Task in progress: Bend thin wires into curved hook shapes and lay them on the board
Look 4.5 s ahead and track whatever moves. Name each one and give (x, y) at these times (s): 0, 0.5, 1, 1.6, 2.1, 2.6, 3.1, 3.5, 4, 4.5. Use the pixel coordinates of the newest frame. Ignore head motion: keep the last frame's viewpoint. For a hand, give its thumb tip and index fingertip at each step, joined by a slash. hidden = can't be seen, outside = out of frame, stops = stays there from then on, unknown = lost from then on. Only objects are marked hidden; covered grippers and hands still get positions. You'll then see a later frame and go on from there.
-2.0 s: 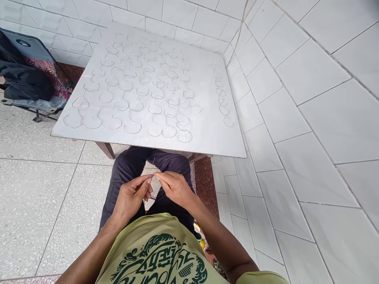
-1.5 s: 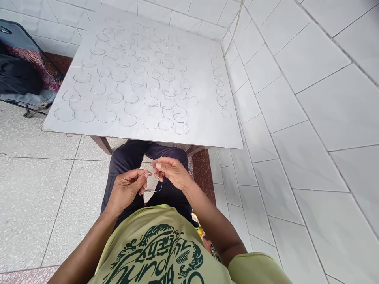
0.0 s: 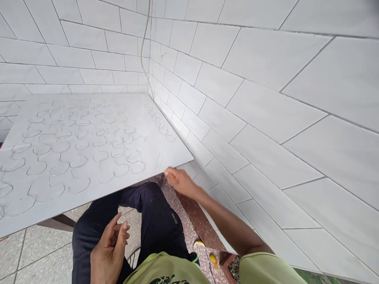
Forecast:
thin bent metal wire: (161, 166) (177, 146) (177, 149) stops
thin bent metal wire: (137, 166) (137, 166) (137, 166) (137, 166) (137, 166) (143, 173) (145, 176) (132, 196) (120, 204) (122, 213)
left hand: (127, 228)/(119, 216) (120, 240)/(118, 233) (120, 244)/(119, 239) (118, 247)/(119, 242) (118, 248)/(119, 244) (119, 250)/(120, 248) (123, 235)/(124, 231) (124, 206)/(124, 198) (120, 212)/(121, 202) (119, 217)/(123, 218)
right hand: (166, 176)/(168, 182) (178, 148)/(181, 151) (178, 147)/(181, 149) (177, 152)/(176, 152) (160, 165)/(157, 157) (150, 182)/(145, 179) (152, 181)/(147, 182) (142, 196)/(142, 199) (133, 209)/(130, 206) (131, 217)/(128, 216)

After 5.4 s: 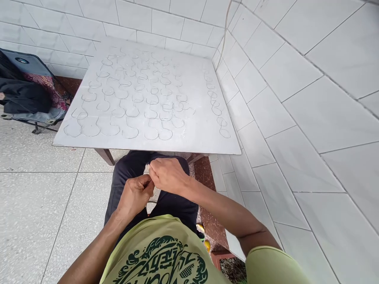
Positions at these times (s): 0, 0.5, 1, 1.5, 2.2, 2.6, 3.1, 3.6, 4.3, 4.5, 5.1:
thin bent metal wire: (149, 172) (148, 174) (145, 175) (144, 188) (140, 189) (142, 187) (148, 195) (141, 167) (140, 166) (139, 167) (147, 169)
left hand: (151, 183)/(149, 194) (149, 180)/(150, 186) (145, 175)/(148, 181) (142, 182)/(144, 189) (141, 181)/(143, 186) (142, 182)/(144, 188) (146, 185)/(147, 191) (140, 169)/(144, 172) (139, 174)/(143, 172) (144, 177)/(145, 171) (150, 182)/(153, 177)
right hand: (151, 168)/(156, 175) (150, 161)/(151, 171) (154, 157)/(147, 164) (151, 166)/(145, 170) (143, 179)/(141, 173) (144, 181)/(146, 177) (151, 174)/(148, 176) (150, 174)/(149, 181) (149, 171)/(142, 170) (148, 172)/(141, 169) (153, 177)/(147, 176)

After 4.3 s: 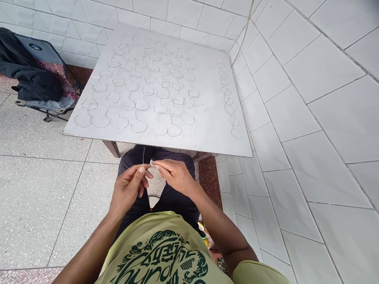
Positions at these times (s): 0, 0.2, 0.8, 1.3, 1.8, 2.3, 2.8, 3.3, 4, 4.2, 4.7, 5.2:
thin bent metal wire: (147, 162) (146, 162) (154, 165) (154, 165) (152, 164) (163, 157) (164, 155) (163, 157) (177, 156) (202, 139) (213, 99) (209, 98)
left hand: (147, 169)/(151, 168) (151, 173)/(152, 167) (157, 179)/(159, 173) (154, 176)/(150, 185) (150, 169)/(147, 180) (156, 168)/(156, 169) (166, 164)/(167, 168) (165, 166)/(165, 158) (163, 169)/(159, 162) (149, 175)/(146, 171) (137, 177)/(136, 175) (138, 178)/(136, 176)
right hand: (157, 167)/(149, 166) (155, 168)/(148, 165) (160, 173)/(153, 172) (160, 170)/(156, 168) (164, 168)/(157, 170) (176, 157)/(171, 158) (174, 158)/(169, 154) (175, 163)/(165, 155) (188, 153)/(183, 151) (209, 136)/(206, 136) (221, 100)/(220, 97) (208, 111)/(206, 101)

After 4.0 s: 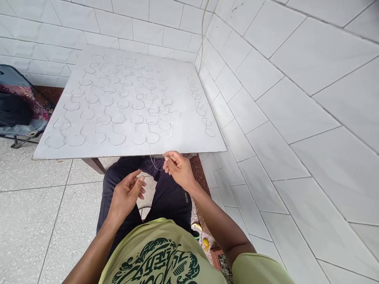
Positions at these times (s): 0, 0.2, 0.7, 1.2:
thin bent metal wire: (157, 163) (178, 144) (185, 106) (182, 106)
left hand: (144, 177)/(142, 172) (133, 186)/(130, 183) (122, 191)/(121, 189) (124, 192)/(122, 190)
right hand: (166, 158)/(163, 157) (183, 140)/(181, 140) (192, 106)/(191, 104) (183, 117)/(180, 108)

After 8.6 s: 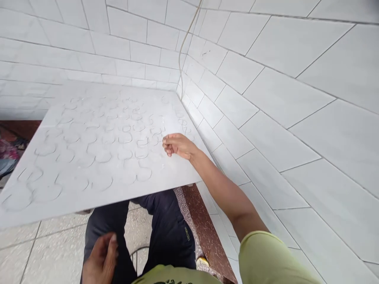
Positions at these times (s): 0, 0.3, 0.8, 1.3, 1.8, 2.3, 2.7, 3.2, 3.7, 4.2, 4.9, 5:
thin bent metal wire: (162, 138) (150, 203) (144, 219) (141, 218) (137, 223) (140, 226) (137, 232) (142, 247) (152, 282) outside (147, 275) (145, 271)
right hand: (162, 142)/(167, 143) (150, 221)/(153, 218) (159, 229)/(151, 231) (159, 240)/(149, 241) (153, 238)/(145, 244) (152, 236)/(144, 240) (150, 240)/(145, 250) (147, 246)/(146, 253) (147, 253)/(145, 257) (147, 257)/(149, 253) (146, 256)/(151, 245) (145, 257)/(151, 248)

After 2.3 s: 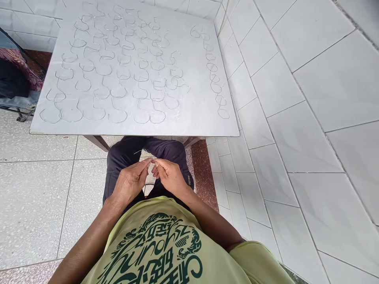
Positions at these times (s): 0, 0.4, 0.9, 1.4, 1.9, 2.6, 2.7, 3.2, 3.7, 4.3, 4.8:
thin bent metal wire: (147, 155) (144, 159) (147, 170) (153, 189) (151, 193) (149, 184) (148, 182) (147, 186) (141, 176) (134, 167) (137, 166)
left hand: (147, 167)/(153, 159) (148, 167)/(151, 162) (147, 168)/(150, 168) (152, 186)/(156, 188) (149, 191)/(152, 192) (147, 181)/(151, 181) (146, 179)/(149, 180) (147, 182)/(149, 183) (140, 170)/(144, 167) (135, 175)/(138, 178) (137, 174)/(139, 181)
right hand: (156, 165)/(149, 167) (154, 167)/(150, 173) (151, 169)/(150, 174) (150, 170)/(149, 175) (150, 172)/(152, 172) (149, 172)/(155, 168) (148, 172)/(154, 170) (152, 178)/(153, 176) (144, 182)/(146, 188) (149, 171)/(156, 179) (147, 172)/(154, 178)

